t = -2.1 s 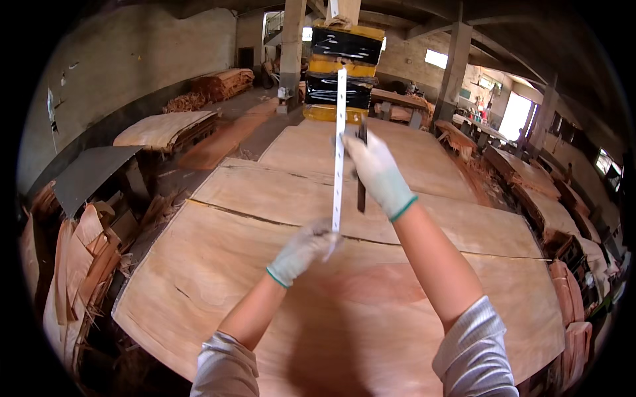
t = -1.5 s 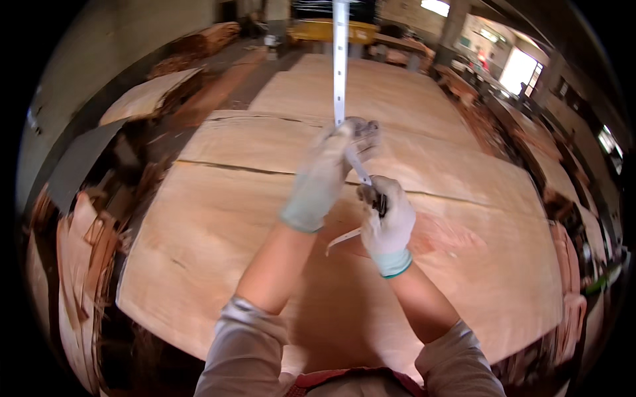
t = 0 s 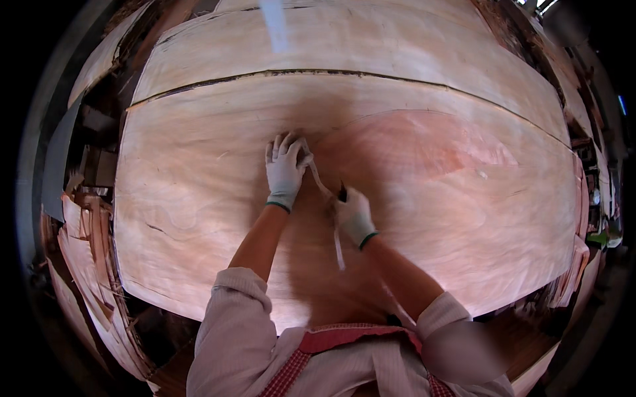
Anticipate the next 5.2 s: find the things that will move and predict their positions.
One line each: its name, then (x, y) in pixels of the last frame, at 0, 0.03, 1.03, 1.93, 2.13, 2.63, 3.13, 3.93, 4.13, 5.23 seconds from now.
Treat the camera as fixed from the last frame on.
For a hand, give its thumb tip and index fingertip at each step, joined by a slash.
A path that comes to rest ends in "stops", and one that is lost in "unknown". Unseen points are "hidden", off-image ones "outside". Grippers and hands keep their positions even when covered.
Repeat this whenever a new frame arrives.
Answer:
dark flat knife: (343, 195) (347, 192) (479, 187) (511, 207) (522, 192) (491, 184) (445, 148) (504, 158) (502, 170) outside
white perforated tape strip: (327, 194) (333, 187) (468, 183) (508, 175) (515, 184) (478, 162) (431, 122) (488, 140) (501, 164) hidden
left hand: (305, 152)/(300, 141) (304, 153)/(298, 141) (456, 191)/(453, 181) (505, 154)/(508, 146) (509, 166)/(512, 151) (479, 156)/(481, 159) (427, 103)/(423, 97) (479, 141)/(481, 130) (495, 163)/(499, 153) outside
right hand: (337, 195)/(339, 197) (342, 192)/(346, 194) (476, 191)/(477, 190) (510, 190)/(506, 192) (521, 193)/(521, 194) (483, 171)/(479, 170) (436, 130)/(434, 135) (490, 145)/(492, 150) (496, 166)/(497, 168) outside

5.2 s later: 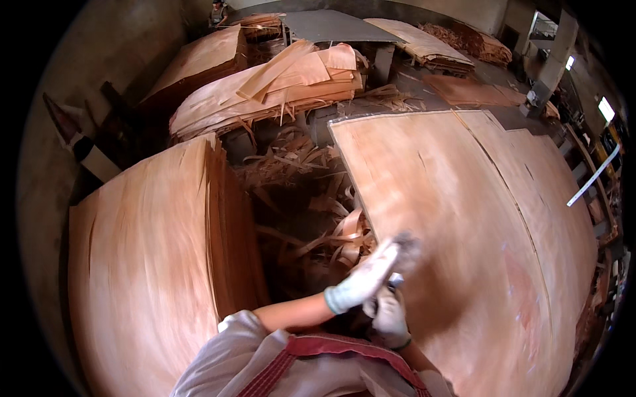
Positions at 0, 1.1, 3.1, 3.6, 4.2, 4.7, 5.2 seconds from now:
dark flat knife: (394, 286) (391, 139) hidden hidden (531, 62) (509, 99) (490, 99)
long thin reddish veneer sheet: (276, 69) (276, 69) (411, 24) (464, 65) (511, 66) (527, 117) (528, 164)
left hand: (396, 252)/(408, 237) (281, 102)/(283, 105) (368, 56)/(369, 53) (434, 65)/(438, 70) (484, 84)/(489, 83) (538, 124)/(542, 125) (562, 160)/(566, 166)
right hand: (377, 292)/(367, 298) (386, 137)/(385, 139) (451, 8)/(453, 11) unknown

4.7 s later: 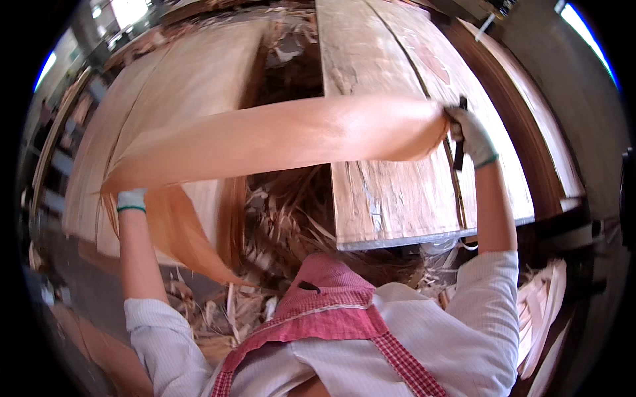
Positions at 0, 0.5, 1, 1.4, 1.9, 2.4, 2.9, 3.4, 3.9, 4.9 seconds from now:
dark flat knife: (460, 134) (458, 184) (442, 150) (421, 76) (431, 148) (429, 261) (446, 297) (353, 72) (340, 72) (345, 81)
long thin reddish veneer sheet: (278, 134) (314, 106) (359, 58) (377, 23) (422, 74) (377, 115) (360, 109) (354, 77) (354, 71) (355, 67)
left hand: (146, 164)/(136, 153) (246, 50)/(242, 45) outside outside outside (359, 60)/(363, 60) (330, 46)/(332, 48) (307, 81)/(311, 77) (306, 73)/(312, 72) (313, 51)/(313, 57)
right hand: (449, 106)/(450, 114) (467, 161)/(463, 167) (467, 126)/(464, 123) (438, 64)/(436, 62) (475, 155)/(473, 160) (433, 247)/(433, 256) (453, 286)/(456, 295) (348, 75)/(359, 68) (340, 71)/(344, 64) (341, 80)/(348, 75)

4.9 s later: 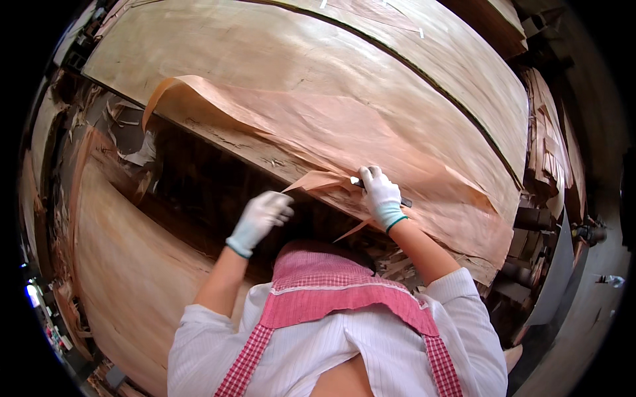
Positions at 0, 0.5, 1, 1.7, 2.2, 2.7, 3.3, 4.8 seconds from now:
dark flat knife: (381, 192) (393, 199) (432, 183) (441, 182) (440, 179) (398, 195) (432, 253) hidden
long thin reddish veneer sheet: (333, 134) (336, 135) (354, 129) (360, 102) (335, 84) (363, 112) (389, 161) (381, 198)
left hand: (279, 199)/(285, 201) (328, 186)/(331, 186) (349, 142)/(346, 131) (349, 162)/(346, 154) (358, 112)/(353, 102) (278, 69)/(287, 68) (263, 94)/(256, 96) (239, 140)/(238, 141)
right hand: (367, 188)/(365, 172) (378, 197)/(381, 185) (416, 174)/(422, 168) (427, 173)/(433, 167) (436, 177)/(441, 168) (397, 193)/(404, 187) (457, 235)/(453, 237) (436, 253)/(434, 259)

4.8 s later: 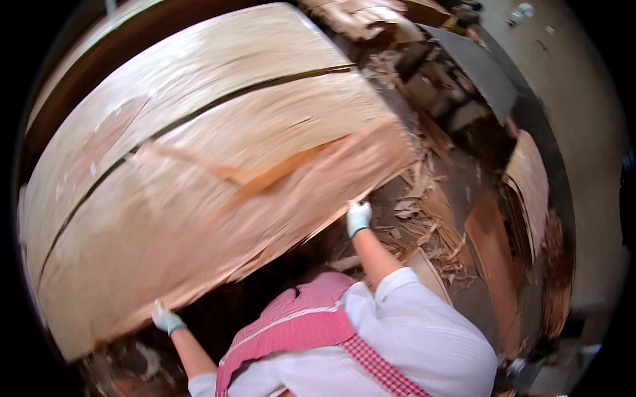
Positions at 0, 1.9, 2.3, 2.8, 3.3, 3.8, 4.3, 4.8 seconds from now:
dark flat knife: hidden (287, 241) (274, 256) (249, 265) (276, 253) (317, 232) (396, 207) (373, 224)
left hand: (158, 298)/(158, 298) (255, 255)/(246, 241) (237, 263)/(228, 250) (231, 270)/(217, 259) (250, 266)/(247, 249) (290, 248)/(290, 237) (288, 246)/(287, 240) (290, 168)/(288, 156)
right hand: (350, 201)/(356, 204) (288, 246)/(292, 239) (281, 257)/(281, 250) (256, 268)/(255, 262) (287, 255)/(284, 250) (328, 234)/(326, 229) (400, 207)/(400, 201) (363, 228)/(366, 222)

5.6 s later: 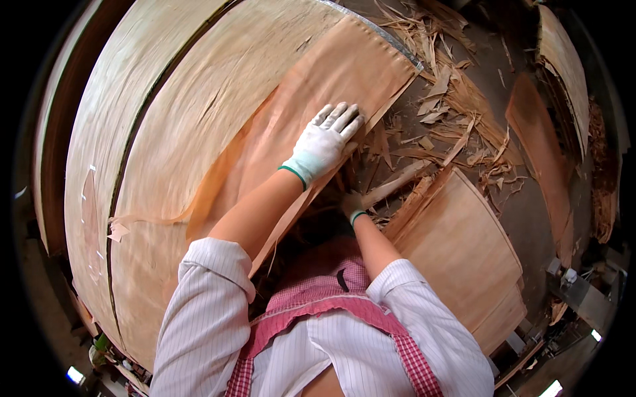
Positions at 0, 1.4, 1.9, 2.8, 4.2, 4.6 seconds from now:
dark flat knife: hidden (239, 263) (212, 263) (188, 349) (189, 320) (191, 282)
left hand: (353, 143)/(361, 116) (272, 256)/(272, 251) (264, 352)/(265, 349) (189, 351)/(182, 352) (194, 333)/(182, 335) (194, 307)/(179, 305)
right hand: (344, 206)/(345, 204) (237, 262)/(221, 269) (209, 265)/(203, 261) (190, 350)/(189, 344) (190, 322)/(190, 319) (192, 284)/(193, 280)

